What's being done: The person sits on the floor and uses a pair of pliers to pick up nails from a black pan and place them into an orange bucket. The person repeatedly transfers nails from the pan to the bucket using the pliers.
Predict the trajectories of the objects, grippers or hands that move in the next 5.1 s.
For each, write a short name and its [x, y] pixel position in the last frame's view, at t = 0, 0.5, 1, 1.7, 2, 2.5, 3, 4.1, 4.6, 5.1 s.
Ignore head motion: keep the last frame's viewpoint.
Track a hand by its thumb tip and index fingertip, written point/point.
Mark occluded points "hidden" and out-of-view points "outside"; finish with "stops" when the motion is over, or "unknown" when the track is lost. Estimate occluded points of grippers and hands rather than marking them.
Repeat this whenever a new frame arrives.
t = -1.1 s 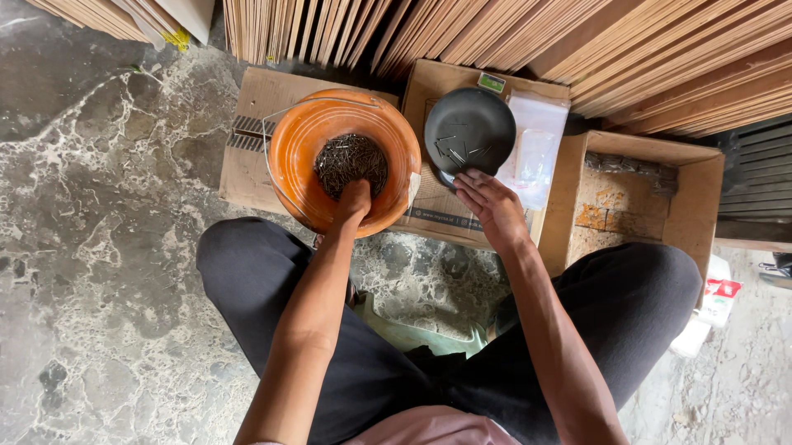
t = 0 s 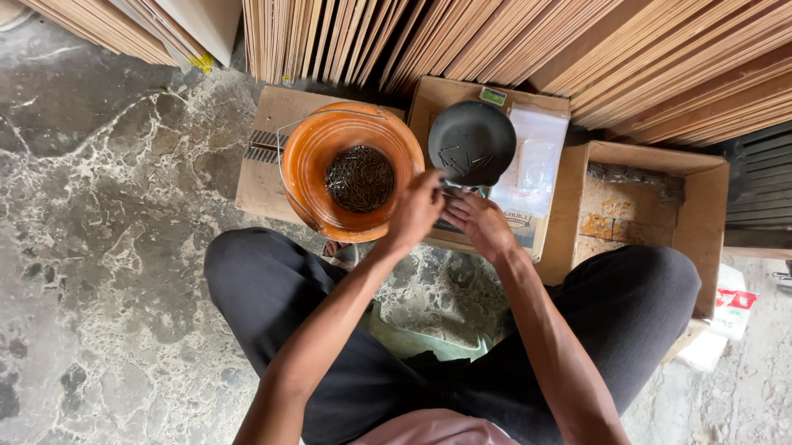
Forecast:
small metal nail: [443, 187] [462, 196] [463, 180] hidden hidden hidden hidden hidden hidden hidden
small metal nail: hidden hidden hidden hidden [430, 184] [466, 198] [478, 176] hidden hidden hidden
small metal nail: hidden hidden hidden hidden hidden hidden hidden hidden [435, 177] [464, 192]
left hand: [438, 193]/[446, 176] [449, 190]/[456, 178] [368, 205]/[370, 196] [371, 194]/[374, 187] [425, 184]/[428, 181] [467, 219]/[469, 211] [361, 209]/[368, 193] [372, 213]/[372, 205] [426, 182]/[429, 178] [454, 205]/[461, 200]
right hand: [461, 194]/[449, 191] [473, 198]/[469, 192] [475, 192]/[474, 176] [461, 198]/[457, 186] [462, 189]/[452, 187] [471, 196]/[465, 193] [488, 183]/[488, 170] [472, 195]/[467, 180] [469, 188]/[460, 182] [467, 186]/[456, 188]

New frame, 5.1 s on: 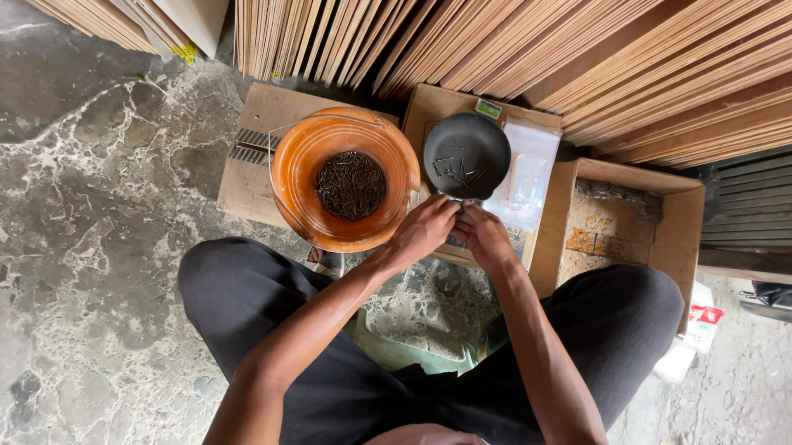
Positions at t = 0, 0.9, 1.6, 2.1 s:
small metal nail: [462, 205] [467, 176] hidden hidden
left hand: [451, 217]/[459, 213] [361, 215]/[362, 213] [359, 215]/[363, 220] [355, 219]/[357, 216]
right hand: [466, 199]/[453, 200] [488, 180]/[480, 169] [454, 209]/[449, 199] [454, 208]/[449, 198]

